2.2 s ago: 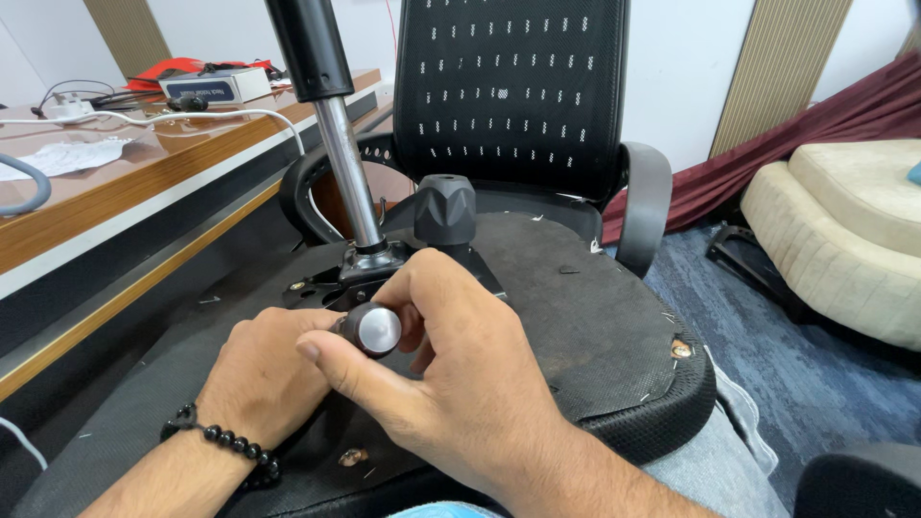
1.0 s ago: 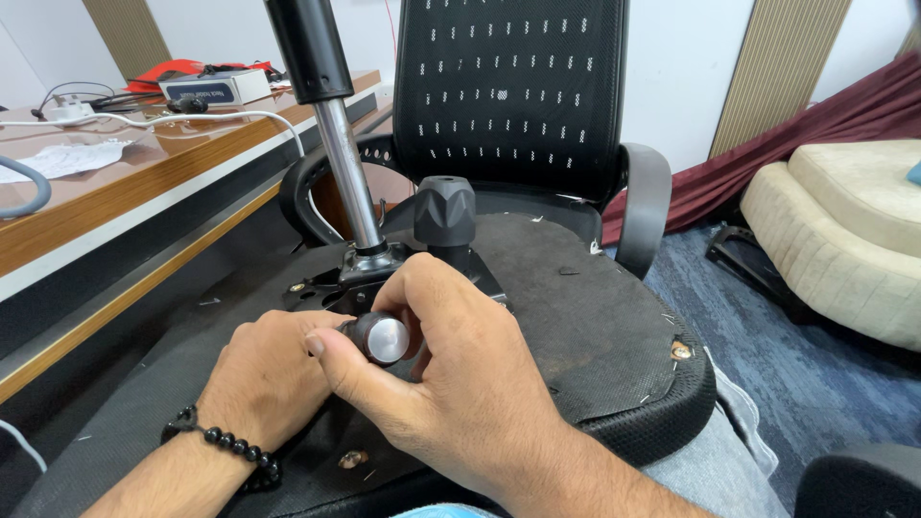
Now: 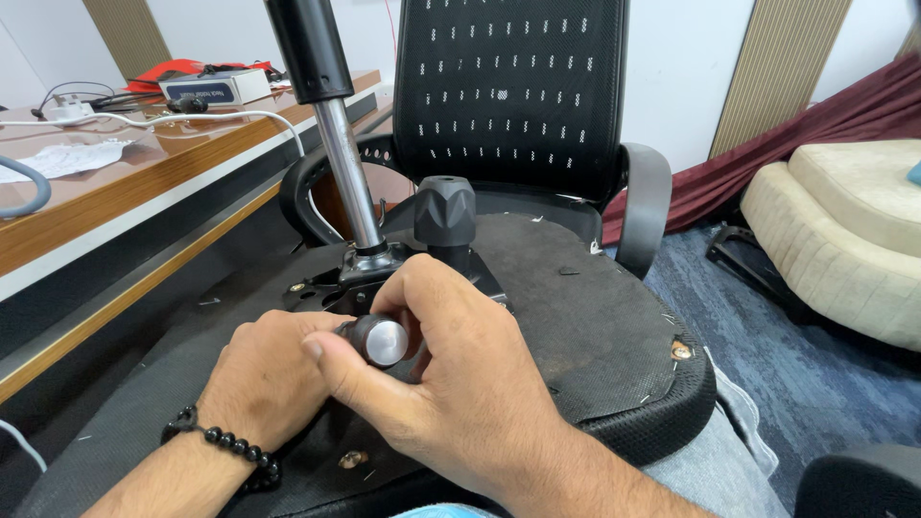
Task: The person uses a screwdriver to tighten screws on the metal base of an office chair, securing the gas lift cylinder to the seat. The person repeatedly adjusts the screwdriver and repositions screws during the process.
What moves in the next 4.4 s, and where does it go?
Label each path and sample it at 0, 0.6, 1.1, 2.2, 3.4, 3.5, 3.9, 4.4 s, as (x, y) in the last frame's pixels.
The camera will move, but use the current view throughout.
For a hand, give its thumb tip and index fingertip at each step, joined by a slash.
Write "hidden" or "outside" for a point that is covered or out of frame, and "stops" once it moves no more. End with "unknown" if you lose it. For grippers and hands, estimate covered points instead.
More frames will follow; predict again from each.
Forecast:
black screwdriver with silver end cap: (373, 340) (338, 331) (340, 322) (341, 313) (348, 351) (348, 357) (385, 344) (346, 333)
right hand: (321, 349)/(385, 339) (334, 374)/(319, 289) (333, 366)/(327, 282) (328, 356)/(331, 267) (315, 383)/(315, 307) (314, 394)/(324, 326) (328, 365)/(412, 350) (329, 376)/(323, 287)

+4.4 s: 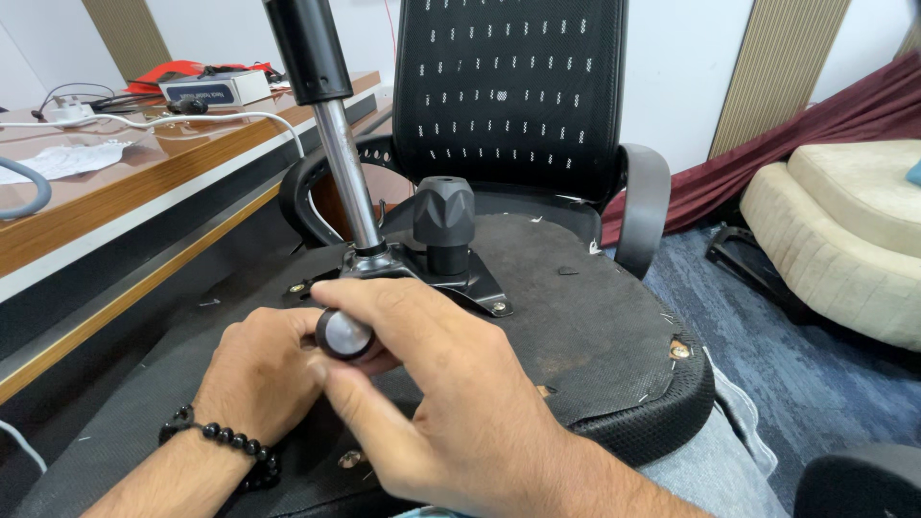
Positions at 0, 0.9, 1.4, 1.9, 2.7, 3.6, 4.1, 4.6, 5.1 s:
black screwdriver with silver end cap: (343, 334) (358, 351) (315, 368) (351, 341) (340, 347) (361, 330) (377, 315) (345, 362) (370, 394)
left hand: (349, 349)/(348, 339) (349, 353)/(351, 335) (339, 349)/(334, 342) (350, 347)/(352, 336) (346, 348)/(347, 333) (359, 346)/(360, 351) (359, 332)/(355, 344) (348, 354)/(364, 343) (365, 352)/(360, 343)
right hand: (326, 377)/(319, 287) (301, 384)/(361, 332) (331, 400)/(269, 325) (317, 369)/(335, 311) (331, 381)/(292, 299) (361, 369)/(344, 276) (337, 320)/(390, 302) (323, 403)/(325, 339) (359, 430)/(325, 393)

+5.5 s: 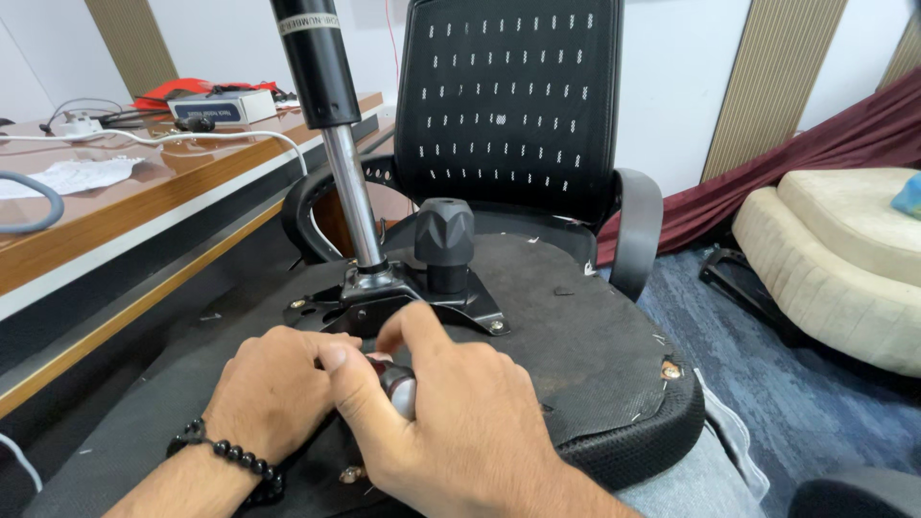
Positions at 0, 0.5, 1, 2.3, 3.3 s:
black screwdriver with silver end cap: (391, 386) (404, 316) (393, 363) (411, 366) (380, 367)
left hand: (365, 365)/(362, 354) (364, 354)/(361, 348) (357, 358)/(351, 352) (392, 378)/(373, 388) (355, 356)/(346, 336)
right hand: (357, 375)/(399, 377) (393, 325)/(422, 297) (348, 354)/(382, 349) (377, 331)/(408, 317) (370, 389)/(377, 347)

